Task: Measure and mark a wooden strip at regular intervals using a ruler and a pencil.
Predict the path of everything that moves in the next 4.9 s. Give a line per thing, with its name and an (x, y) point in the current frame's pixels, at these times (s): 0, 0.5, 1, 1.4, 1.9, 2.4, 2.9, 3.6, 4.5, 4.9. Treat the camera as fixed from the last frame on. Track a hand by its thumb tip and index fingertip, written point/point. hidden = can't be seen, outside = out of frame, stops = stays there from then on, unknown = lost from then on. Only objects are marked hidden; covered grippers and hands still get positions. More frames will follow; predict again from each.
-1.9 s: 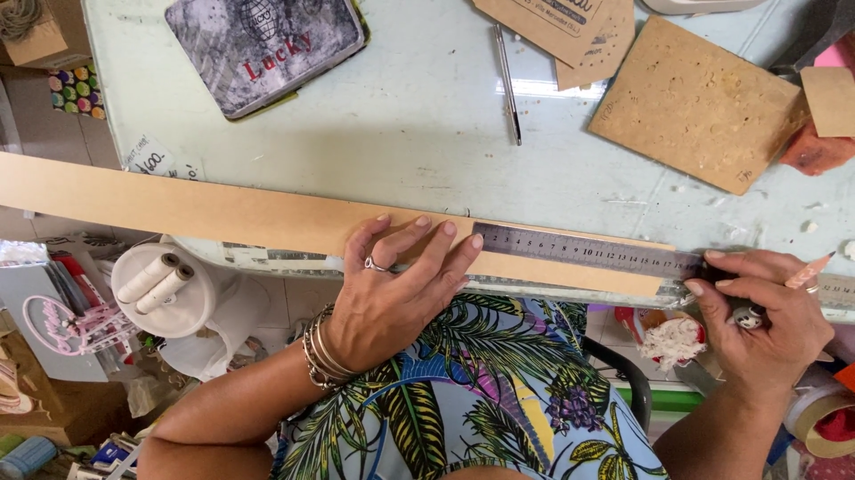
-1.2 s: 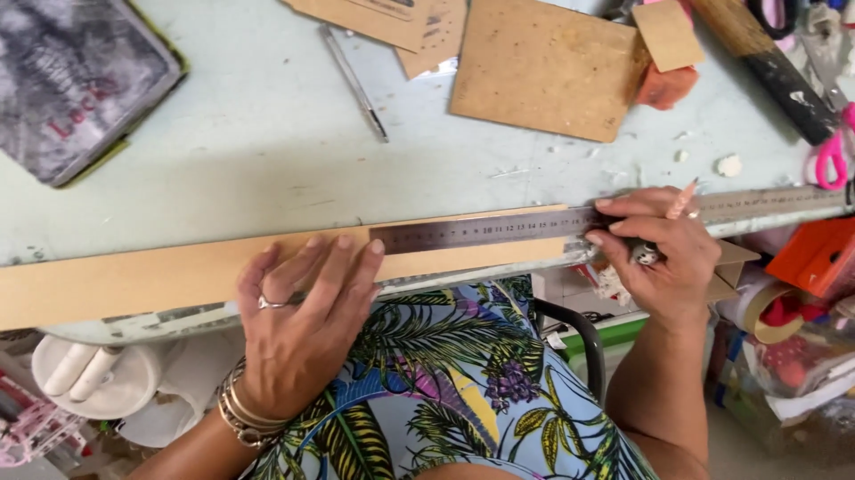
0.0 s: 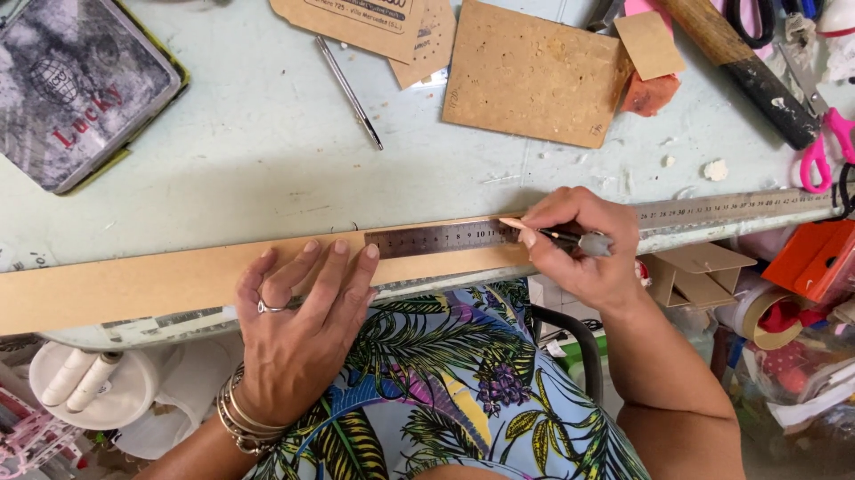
long tan wooden strip: (191, 277) (191, 277) (191, 277) (191, 277) (191, 277) (83, 287) (28, 302) (203, 279) (268, 238) (208, 296)
steel ruler with black cord: (651, 216) (646, 211) (645, 212) (645, 214) (648, 216) (613, 222) (624, 265) (645, 290) (366, 334) (264, 348)
pencil with skull topper: (552, 233) (545, 230) (544, 231) (544, 231) (602, 224) (594, 232) (632, 288) (651, 310) (341, 314) (261, 354)
left hand: (368, 277)/(372, 250) (369, 277)/(372, 249) (367, 276)/(372, 249) (366, 277)/(371, 250) (365, 274)/(365, 243) (128, 319)/(69, 274) (216, 318)/(175, 244) (224, 265)/(216, 264) (348, 220)/(342, 223) (152, 368)/(92, 375)
right hand: (525, 235)/(534, 225) (518, 230)/(528, 225) (516, 230)/(527, 225) (516, 230)/(526, 224) (557, 242)/(561, 213) (566, 233)/(555, 224) (584, 271)/(584, 263) (587, 298)/(599, 279) (351, 318)/(317, 314) (261, 338)/(224, 353)

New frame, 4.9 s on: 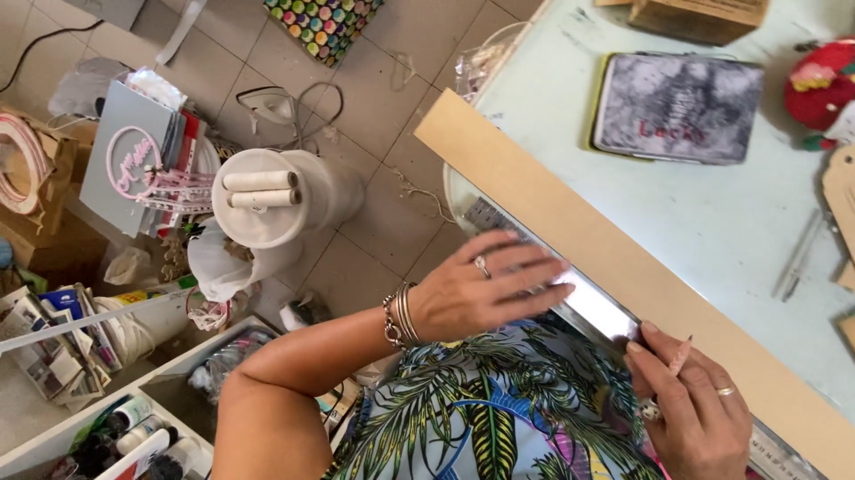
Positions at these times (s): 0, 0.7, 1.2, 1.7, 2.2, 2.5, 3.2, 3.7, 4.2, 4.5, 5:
long tan wooden strip: (661, 304) (741, 351) (759, 359) stops
steel ruler with black cord: (681, 373) (669, 360) (668, 339) (662, 323) (661, 327) (660, 324) (658, 324) (658, 327) (668, 304) stops
pencil with skull topper: (669, 373) (672, 363) (675, 348) (682, 338) (686, 342) (683, 335) (677, 330) (679, 330) (660, 293) (640, 289) (628, 289)
left hand: (553, 302)/(574, 287) (599, 321)/(636, 305) (556, 276)/(579, 264) (558, 264)/(569, 258) (559, 263)/(567, 254) (557, 262)/(564, 256) (555, 269)/(564, 262) (555, 275)/(569, 265) (565, 275)/(592, 266) (572, 263)/(598, 257) (575, 267)/(593, 269)
right hand: (659, 359)/(636, 346) (637, 341)/(636, 336) (630, 332)/(631, 325) (625, 330)/(632, 324) (630, 338)/(631, 329) (625, 330)/(631, 325) (620, 325)/(628, 321) (620, 331)/(635, 323) (640, 288)/(651, 278) (622, 285)/(636, 281) (612, 284)/(623, 281)

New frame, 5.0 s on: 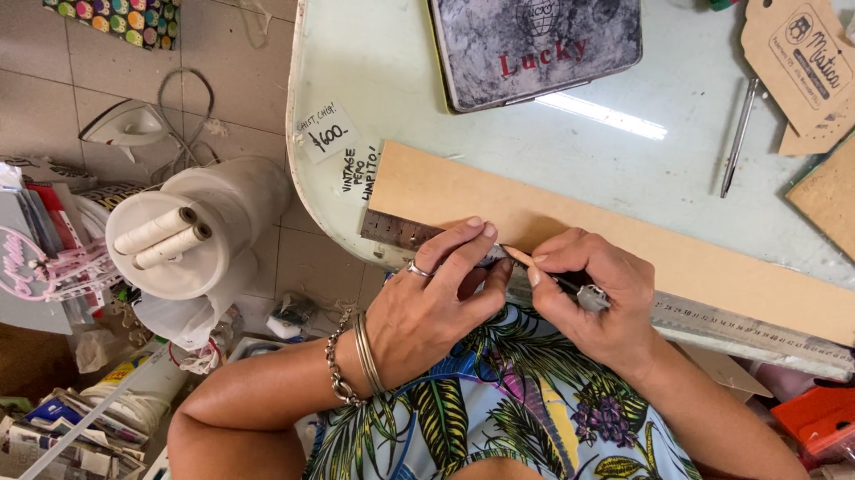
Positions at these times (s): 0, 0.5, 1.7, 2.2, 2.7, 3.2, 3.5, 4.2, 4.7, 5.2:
steel ruler with black cord: (594, 292) (594, 289) (603, 289) (641, 291) (638, 288) (635, 286) (645, 285) (607, 284) (593, 283) (599, 285)
pencil with skull topper: (550, 273) (551, 273) (673, 276) (687, 303) (649, 297) (647, 296) (657, 293) (779, 312) (809, 343) (750, 329)
left hand: (484, 272)/(505, 269) (485, 275)/(503, 273) (465, 272)/(520, 259) (461, 255)/(514, 248) (455, 256)/(511, 249) (459, 259)/(514, 251) (466, 255)/(521, 247) (465, 259)/(518, 250) (447, 253)/(496, 247) (450, 251)/(495, 247)
right hand: (532, 271)/(542, 267) (533, 269)/(543, 266) (660, 276)/(666, 266) (662, 296)/(672, 292) (623, 294)/(636, 286) (621, 293)/(633, 284) (629, 290)/(642, 280) (753, 304)/(761, 303) (781, 333)/(793, 329) (721, 320)/(736, 312)

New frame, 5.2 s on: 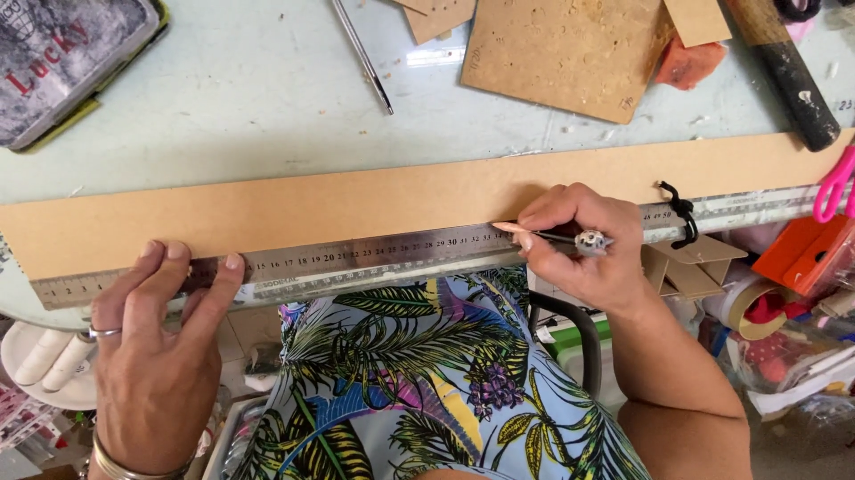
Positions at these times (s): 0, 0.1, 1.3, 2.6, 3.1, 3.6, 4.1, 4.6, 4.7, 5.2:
pencil with skull topper: (548, 236) (546, 234) (543, 231) (550, 207) (551, 198) (620, 204) (610, 168) (608, 167) (607, 166) (679, 212)
left hand: (190, 284)/(237, 260) (193, 284)/(237, 260) (191, 290)/(237, 260) (395, 290)/(453, 257) (467, 258)/(485, 240) (465, 254)/(488, 240) (462, 251)/(488, 240) (463, 250)/(486, 242) (465, 249)/(486, 241) (474, 237)/(489, 237)
right hand: (518, 238)/(528, 224) (517, 236)/(526, 225) (514, 234)/(525, 224) (509, 233)/(530, 231) (515, 230)/(522, 220) (610, 204)/(587, 178) (599, 168)/(602, 165) (598, 164)/(600, 160) (597, 164)/(601, 161) (675, 207)/(680, 199)

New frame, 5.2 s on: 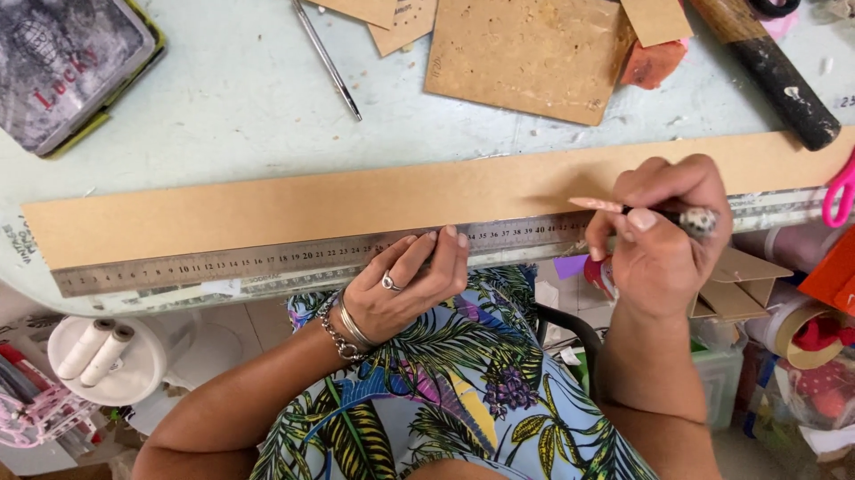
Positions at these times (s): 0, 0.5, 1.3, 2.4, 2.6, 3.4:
pencil with skull topper: (639, 212) (626, 223) (645, 219) (644, 217) (645, 217) (580, 258)
left hand: (450, 241)/(461, 240) (442, 243)/(458, 240) (441, 243)/(461, 239) (439, 245)/(460, 241) (439, 245)/(460, 240) (446, 270)/(464, 237)
right hand: (632, 208)/(641, 200) (599, 222)/(614, 214) (618, 214)/(626, 213) (621, 215)/(623, 216) (621, 215)/(624, 216) (554, 249)/(547, 246)

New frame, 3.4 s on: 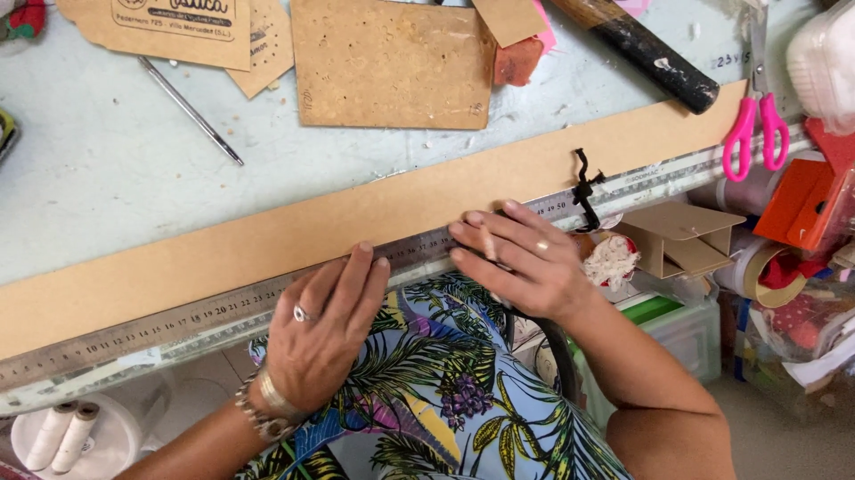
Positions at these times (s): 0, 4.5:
steel ruler with black cord: (285, 289) (515, 217)
left hand: (377, 292)/(382, 259) (258, 328)/(270, 311)
right hand: (470, 256)/(459, 255) (632, 189)/(613, 174)

